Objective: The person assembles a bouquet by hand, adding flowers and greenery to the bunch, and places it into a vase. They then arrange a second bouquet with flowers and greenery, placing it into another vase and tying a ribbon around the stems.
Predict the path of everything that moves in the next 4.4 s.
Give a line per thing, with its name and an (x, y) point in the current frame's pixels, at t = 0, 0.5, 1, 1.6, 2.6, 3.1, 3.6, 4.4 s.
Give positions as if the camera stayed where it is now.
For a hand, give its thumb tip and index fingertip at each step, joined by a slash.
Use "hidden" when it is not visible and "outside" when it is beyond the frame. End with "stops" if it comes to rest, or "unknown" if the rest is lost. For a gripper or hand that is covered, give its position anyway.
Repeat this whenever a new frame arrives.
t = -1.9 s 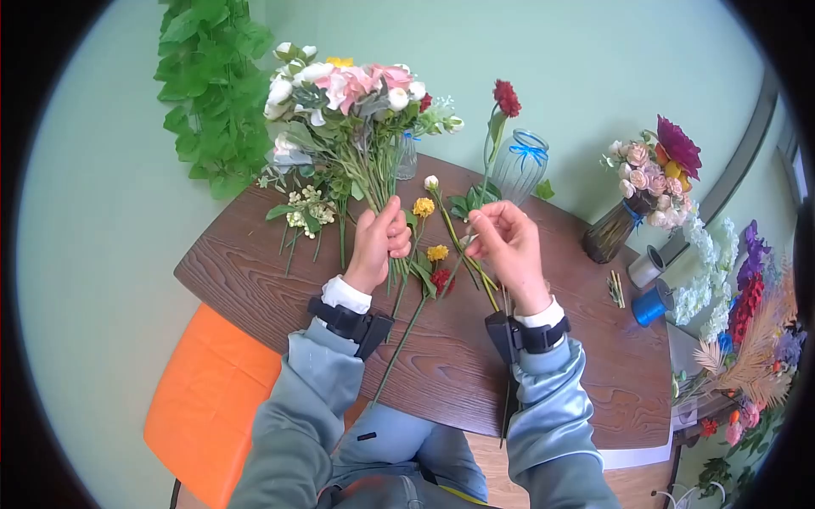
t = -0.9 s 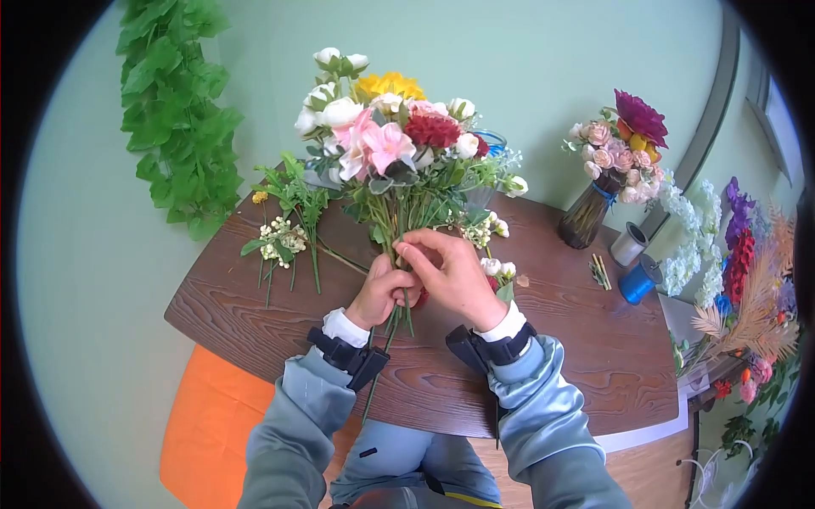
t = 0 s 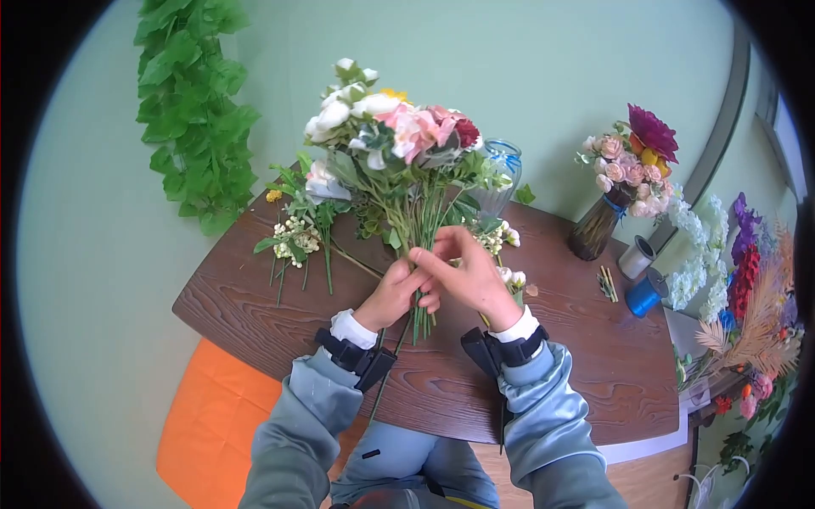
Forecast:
mixed flower bouquet: (401, 159) (419, 215) (426, 209) (344, 153) (342, 153) (357, 158) stops
red flower stem: (465, 132) (458, 312) (454, 279) (337, 120) (344, 118) (354, 118) (356, 120) (360, 122)
red flower stem: (429, 300) (429, 300) (429, 300) (429, 300) (429, 300) (429, 300) (437, 299) (450, 299)
left hand: (431, 265)/(437, 271) (385, 286)/(384, 280) (407, 280)/(410, 260) (378, 223)/(377, 251) (379, 222)/(368, 257) (385, 227)/(379, 255) unknown
right hand: (418, 253)/(441, 245) (425, 311)/(422, 259) (412, 292)/(412, 259) (437, 286)/(428, 271) (398, 309)/(408, 303) (442, 288)/(437, 281) (440, 314)/(433, 307) (473, 304)/(467, 295)

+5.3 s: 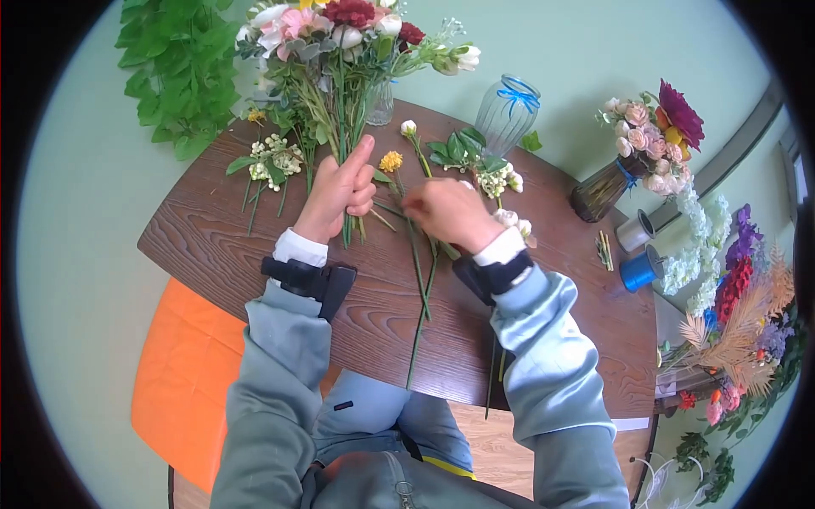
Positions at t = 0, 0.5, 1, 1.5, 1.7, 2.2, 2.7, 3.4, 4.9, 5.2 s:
mixed flower bouquet: (344, 57) (329, 62) (328, 65) (325, 63) (328, 61) (341, 64) (360, 68) (424, 82) (442, 83) (452, 70)
red flower stem: (350, 13) (340, 12) (340, 14) (341, 15) (345, 15) (355, 23) (367, 28) (424, 50) hidden hidden
red flower stem: hidden hidden (450, 249) (445, 245) (442, 243) (425, 120) (544, 49) (516, 49) (547, 74) (581, 105)
small yellow flower stem: (391, 162) (386, 153) (407, 136) (393, 151) stops
left hand: (367, 139)/(353, 170) (362, 135)/(349, 168) (364, 136)/(350, 168) (364, 136)/(350, 171) (364, 137)/(349, 173) (375, 143)/(358, 176) (391, 150)/(383, 181) (422, 204)/(433, 207) (437, 198)/(441, 204) (444, 201)/(454, 182)
right hand: (415, 212)/(412, 203) (406, 206)/(417, 199) (436, 177)/(445, 170) (396, 192)/(405, 189) (442, 153)/(441, 159) (517, 155)/(492, 147) (451, 184)/(442, 171) (439, 181)/(430, 170) (449, 172)/(466, 170) (439, 186)/(450, 178)

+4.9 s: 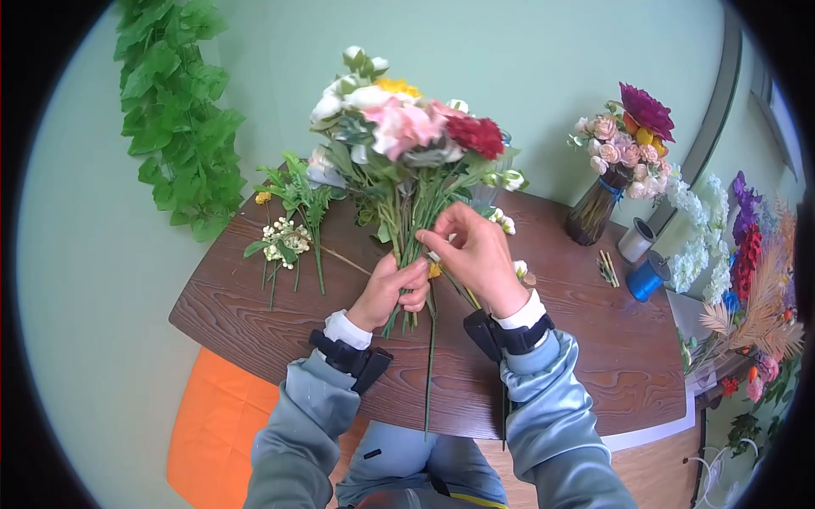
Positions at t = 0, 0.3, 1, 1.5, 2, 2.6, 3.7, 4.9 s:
mixed flower bouquet: (407, 159) (415, 144) (459, 154) (457, 160) (388, 139) (395, 152) (483, 189) (470, 172)
red flower stem: (480, 137) (518, 153) hidden hidden hidden hidden hidden hidden
red flower stem: (490, 282) (490, 282) (490, 282) (490, 282) (490, 282) (488, 271) (555, 175) (507, 153)
left hand: (423, 261)/(428, 265) (430, 262)/(437, 243) (446, 268)/(441, 249) (446, 268)/(435, 287) (407, 237)/(402, 257) (403, 237)/(402, 255) (476, 300)/(463, 301) (450, 307)/(447, 289)
right hand: (427, 238)/(443, 232) (420, 251)/(432, 241) (424, 239)/(436, 246) (421, 248)/(429, 256) (491, 243)/(490, 239) (496, 289)/(502, 296) (529, 204)/(526, 214) (479, 247)/(487, 247)

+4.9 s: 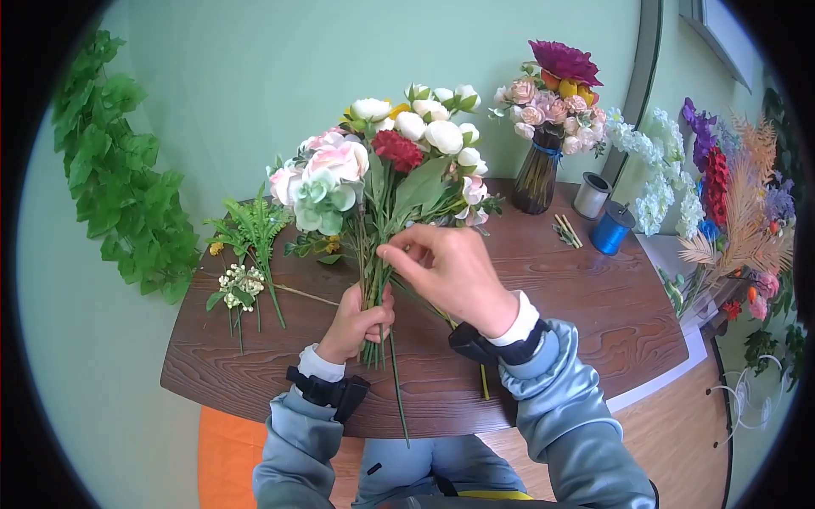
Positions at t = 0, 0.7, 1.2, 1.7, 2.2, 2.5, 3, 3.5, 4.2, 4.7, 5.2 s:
mixed flower bouquet: (378, 178) (366, 177) (367, 173) (343, 163) (387, 207) (393, 200) (402, 180) (300, 172) (281, 186) (272, 188) (256, 194)
red flower stem: (397, 151) (381, 149) (382, 150) (319, 155) (493, 216) hidden hidden hidden hidden hidden hidden
white berry sprig with leaves: (415, 227) (415, 227) (415, 227) (415, 227) (415, 227) (415, 227) (415, 227) (415, 227) (415, 227) (398, 233) (397, 234)
white bud stem: (451, 255) (451, 255) (451, 255) (451, 255) (451, 255) (451, 255) (451, 255) (451, 255) (448, 240) stops
left hand: (391, 315)/(385, 298) (398, 314)/(390, 290) (387, 311)/(385, 293) (365, 304)/(367, 289) (382, 304)/(390, 283) (394, 298)/(395, 281) (401, 292)/(395, 310) (339, 257)/(340, 278) (318, 253)/(322, 275) (311, 253)/(316, 271) (300, 252)/(305, 272)
right hand: (392, 253)/(405, 250) (376, 253)/(383, 264) (374, 248)/(383, 255) (372, 266)/(399, 270) (398, 302)/(391, 269) (392, 311)/(379, 259) (375, 273)/(375, 275) (445, 238)/(449, 240) (445, 246)/(454, 239) (426, 258)/(436, 267) (429, 270)/(433, 273)

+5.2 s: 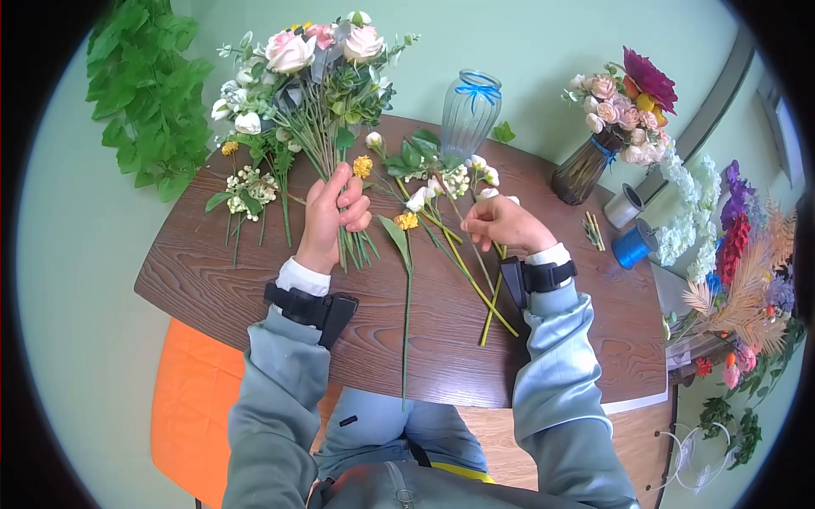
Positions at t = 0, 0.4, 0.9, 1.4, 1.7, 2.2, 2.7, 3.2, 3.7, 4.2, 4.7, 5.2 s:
mixed flower bouquet: (312, 87) (310, 86) (289, 88) (274, 95) (281, 91) (323, 78) (339, 78) (372, 82) (395, 85) (420, 93) (418, 92) (460, 122)
small yellow flower stem: (363, 167) (363, 167) (358, 166) (341, 149) (393, 84) (368, 15) (385, 33) (434, 44) (458, 54) (477, 72) (493, 84) (567, 166)
left hand: (342, 164)/(342, 188) (338, 164)/(342, 181) (321, 161)/(325, 179) (314, 161)/(317, 179) (324, 162)/(324, 183) (356, 168)/(357, 196) (366, 172)/(370, 195) (392, 191)/(397, 195) (392, 189)/(409, 200) (401, 197)/(403, 219) (404, 202)/(414, 197) (415, 225)/(419, 201)
right hand: (468, 224)/(469, 228) (489, 219)/(490, 216) (441, 226)/(437, 219) (416, 223)/(420, 223) (433, 183)/(428, 186) (376, 204)/(383, 201) (374, 209)/(379, 211) (384, 212)/(384, 216) (393, 204)/(386, 199) (413, 180)/(412, 181) (386, 207)/(401, 199) (390, 226)/(386, 197)

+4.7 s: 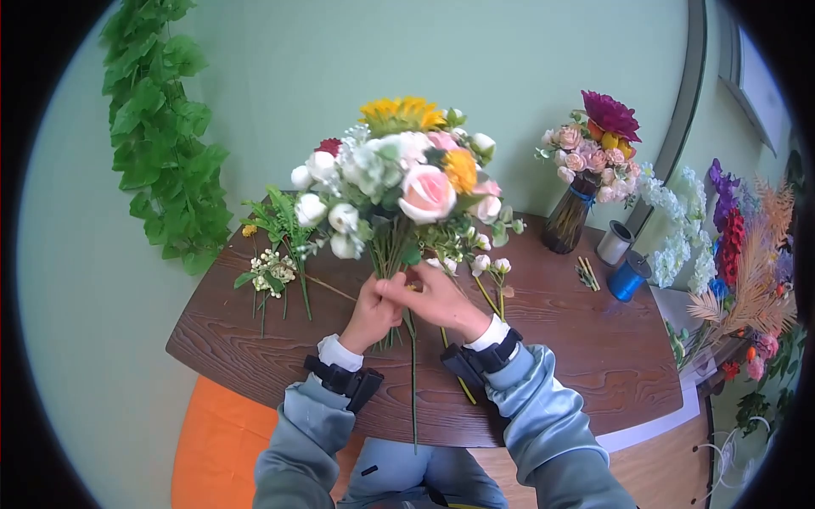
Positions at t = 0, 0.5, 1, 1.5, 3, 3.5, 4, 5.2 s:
mixed flower bouquet: (401, 185) (440, 204) (425, 198) (429, 205) (456, 265) (418, 213) (429, 234) (372, 185)
small yellow flower stem: (460, 169) (534, 225) hidden hidden hidden (514, 220) (484, 271) (339, 182)
left hand: (400, 278)/(410, 272) (413, 296)/(414, 276) (412, 313)/(418, 304) (415, 299)/(418, 288) (396, 289)/(385, 292) (421, 294)/(419, 298) (425, 303)/(430, 308) (408, 262)/(412, 278)
right hand: (384, 284)/(399, 275) (391, 298)/(386, 275) (390, 281)/(380, 273) (392, 289)/(377, 273) (452, 254)/(428, 236) (404, 285)/(401, 269) (433, 280)/(410, 259) (392, 286)/(398, 260)

